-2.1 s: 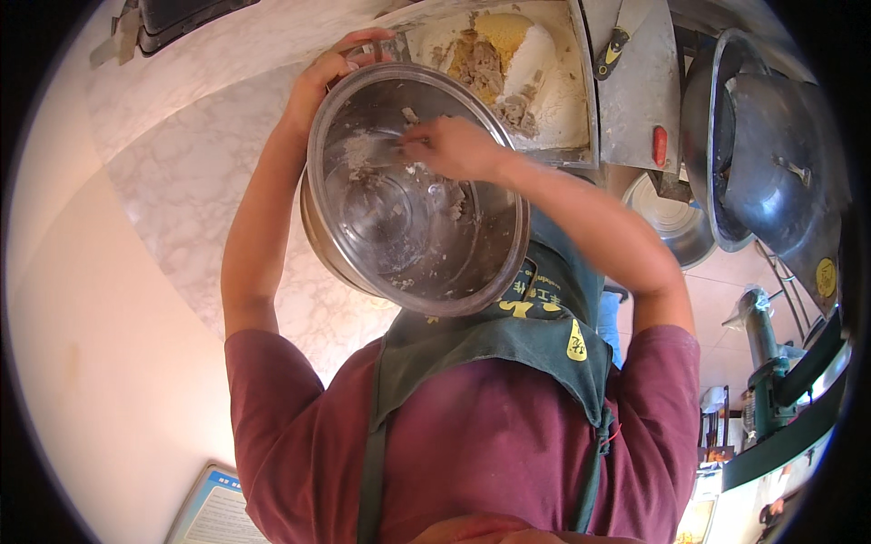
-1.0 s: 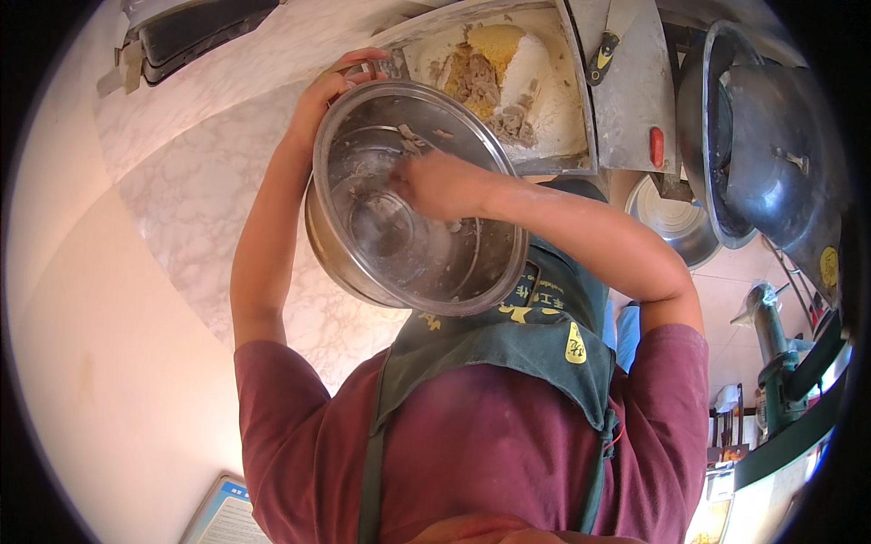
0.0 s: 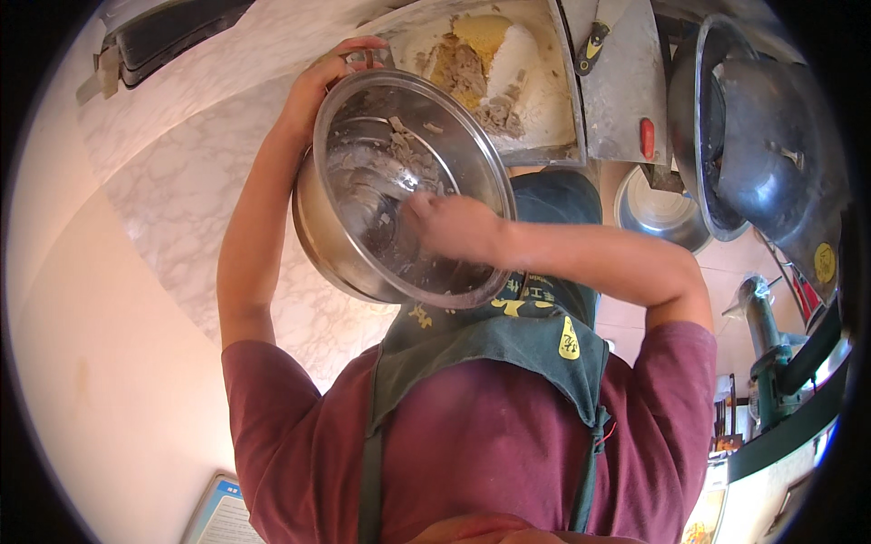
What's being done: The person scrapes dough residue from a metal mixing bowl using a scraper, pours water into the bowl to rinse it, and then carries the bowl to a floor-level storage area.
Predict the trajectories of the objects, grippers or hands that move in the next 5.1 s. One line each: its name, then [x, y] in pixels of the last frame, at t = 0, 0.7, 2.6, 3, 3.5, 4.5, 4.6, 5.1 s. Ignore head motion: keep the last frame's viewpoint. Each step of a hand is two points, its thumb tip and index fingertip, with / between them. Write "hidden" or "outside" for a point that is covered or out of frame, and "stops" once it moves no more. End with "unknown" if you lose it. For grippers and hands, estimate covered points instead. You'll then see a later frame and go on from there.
steel pot with handles: [406, 190] [408, 190] [388, 129] [386, 166] [386, 185] stops
metal scraper with wooden handle: [404, 197] [398, 183] [506, 83] [469, 144] [442, 166] [391, 173] [404, 140] [410, 155]
left hand: [352, 70]/[382, 45] [351, 70]/[380, 48] [351, 59]/[370, 66] [333, 58]/[353, 58] [319, 76]/[340, 60] [327, 73]/[352, 56] [325, 74]/[349, 57] [342, 63]/[361, 54]
right hand: [431, 230]/[420, 214] [417, 210]/[417, 206] [516, 97]/[514, 83] [499, 170]/[494, 142] [463, 171]/[431, 162] [405, 175]/[397, 167] [400, 153]/[392, 145] [422, 162]/[419, 154]

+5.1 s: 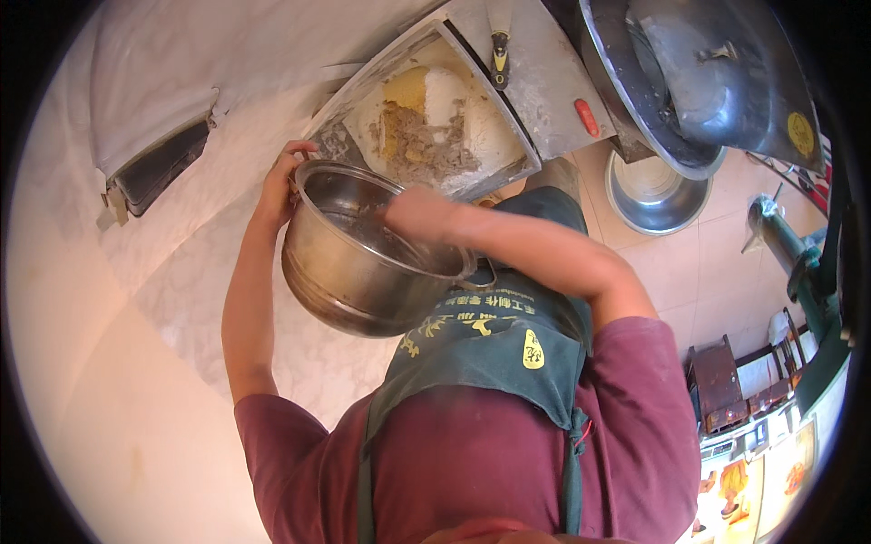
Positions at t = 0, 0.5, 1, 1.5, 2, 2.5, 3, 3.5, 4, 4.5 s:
steel pot with handles: [374, 249] [359, 227] [347, 194] [374, 223] [377, 251] stops
metal scraper with wooden handle: [384, 218] hidden hidden hidden [424, 176] [375, 219] [449, 167] [436, 174] [441, 227] [424, 236]
left hand: [300, 156]/[314, 143] [289, 134]/[304, 134] [284, 116]/[300, 116] [288, 134]/[306, 117] [297, 166]/[313, 149] [297, 169]/[312, 150] [293, 177]/[307, 153] [287, 178]/[302, 155] stops
right hand: [396, 220]/[393, 214] [388, 200]/[380, 188] [409, 154]/[419, 140] [382, 204]/[376, 192] [426, 190]/[424, 174] [387, 217]/[379, 206] [465, 181]/[456, 164] [452, 205]/[438, 193] [455, 233]/[439, 226] [428, 231]/[410, 224]

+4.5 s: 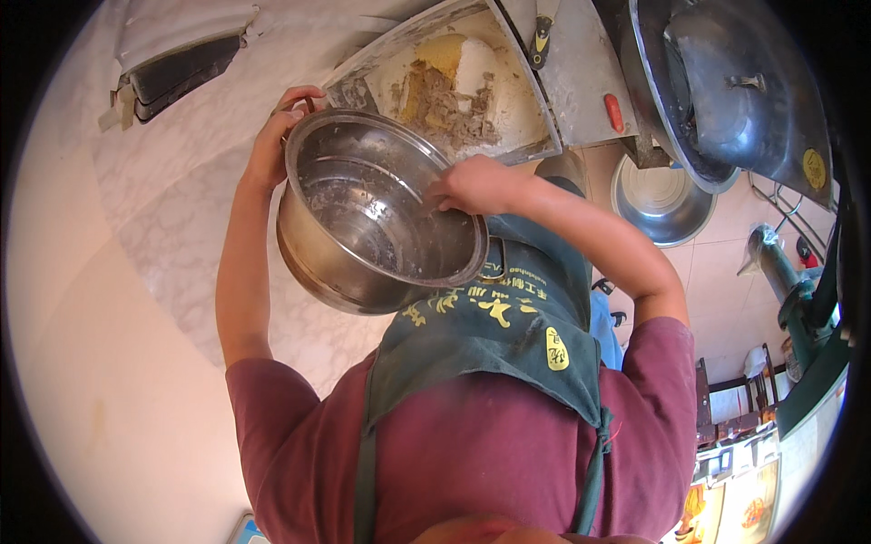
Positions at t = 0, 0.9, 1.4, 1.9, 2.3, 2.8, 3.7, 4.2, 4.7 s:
metal scraper with wooden handle: [434, 201] [350, 202] [350, 235] [347, 229] [342, 220] [344, 225] [386, 196] [408, 175] [406, 139]
left hand: [300, 117]/[321, 98] [300, 121]/[325, 100] [302, 125]/[325, 105] [308, 125]/[331, 107] [314, 122]/[337, 105] [321, 117]/[345, 99] [329, 110]/[349, 96] stops
right hand: [439, 197]/[422, 188] [362, 211]/[353, 196] [373, 252]/[368, 235] [360, 249]/[349, 232] [357, 247]/[348, 229] [353, 244]/[341, 229] [404, 209]/[391, 203] [418, 189]/[404, 181] [407, 164]/[403, 155]

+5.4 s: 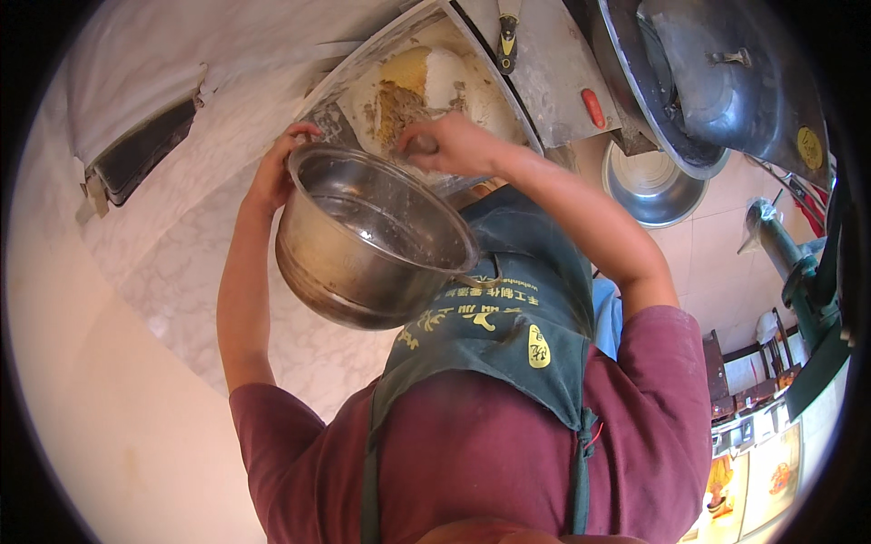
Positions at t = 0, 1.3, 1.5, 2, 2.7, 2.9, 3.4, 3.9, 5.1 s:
metal scraper with wooden handle: [414, 146] [448, 247] [441, 248] [427, 260] [414, 222] [401, 211] [434, 217] [470, 136] [457, 177]
left hand: [301, 143]/[315, 129] [276, 162]/[294, 143] [278, 159]/[296, 141] [294, 158]/[308, 141] [306, 152]/[321, 137] [309, 150]/[322, 135] [313, 148]/[326, 136] [311, 152]/[324, 140] [294, 169]/[308, 152]
right hand: [413, 170]/[398, 157] [472, 238]/[447, 223] [470, 263]/[451, 250] [453, 275]/[453, 268] [440, 253]/[431, 242] [422, 240]/[417, 231] [456, 241]/[450, 235] [479, 151]/[472, 132] [488, 183]/[465, 158]

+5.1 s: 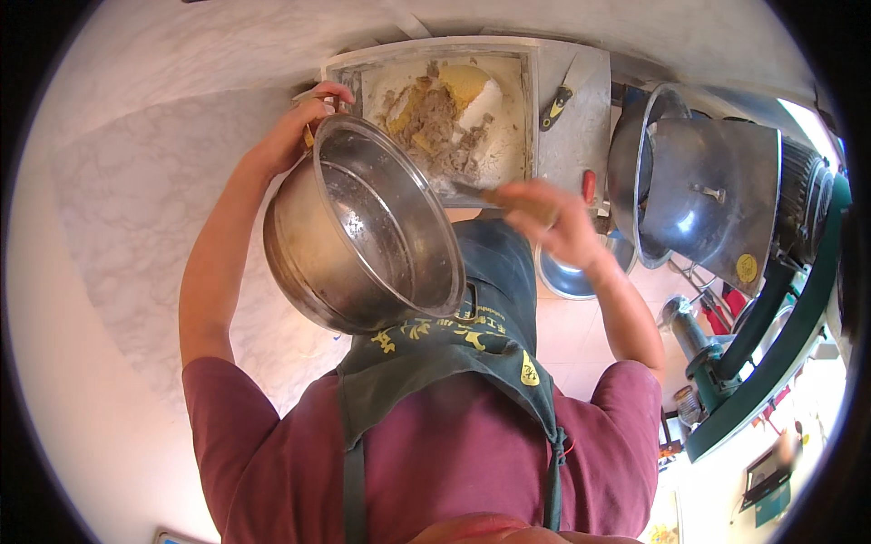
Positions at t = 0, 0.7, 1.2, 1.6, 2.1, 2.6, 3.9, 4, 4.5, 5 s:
steel pot with handles: [363, 224] [367, 220] [372, 217] [373, 216] [370, 221] [366, 225] [375, 226] [376, 227] [377, 232] [379, 237]
metal scraper with wooden handle: [493, 197] [476, 202] [481, 159] [555, 122] [444, 249] [431, 261] [395, 219] [384, 215] [432, 263] [405, 280]
left hand: [330, 110]/[349, 102] [333, 103]/[354, 94] [343, 97]/[361, 88] [347, 94]/[367, 87] [328, 98]/[355, 85] [323, 102]/[351, 88] [332, 103]/[361, 87] [331, 105]/[360, 88] [320, 107]/[355, 82] [320, 117]/[355, 87]
right hand: [518, 214]/[508, 186] [482, 215]/[475, 190] [488, 179]/[487, 156] [573, 136]/[571, 128] [477, 265]/[452, 251] [455, 269]/[428, 261] [427, 223]/[397, 222] [417, 222]/[388, 218] [449, 272]/[428, 261] [433, 288]/[409, 276]

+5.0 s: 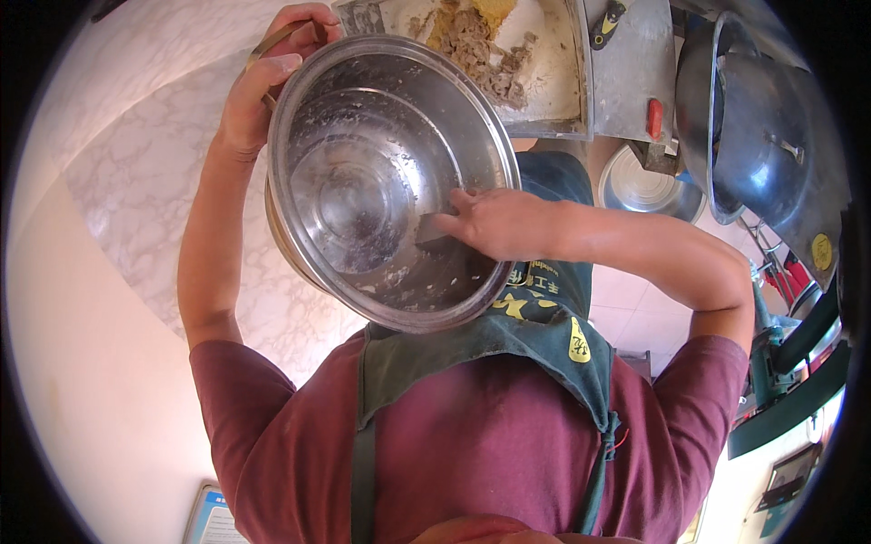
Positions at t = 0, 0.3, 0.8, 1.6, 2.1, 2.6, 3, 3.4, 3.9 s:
steel pot with handles: [392, 184] [393, 186] [398, 180] [383, 158] [356, 173] [332, 151] [316, 166] [300, 190] [318, 162]
metal scraper with wooden handle: [441, 226] [415, 196] [402, 225] [568, 89] [605, 63] [628, 61] [419, 157] [472, 156] [608, 39]
left hand: [290, 60]/[338, 17] [290, 60]/[339, 20] [306, 53]/[343, 17] [289, 49]/[314, 32] [251, 104]/[270, 70] [238, 101]/[252, 70] [229, 158]/[233, 132] [240, 222]/[230, 211] [279, 212]/[261, 196]
right hand: [473, 234]/[446, 220] [456, 226]/[434, 202] [430, 246]/[416, 217] [563, 99]/[568, 100] [610, 71]/[616, 71] [617, 65]/[614, 54] [441, 137]/[439, 140] [453, 176]/[457, 172] [602, 57]/[613, 49]

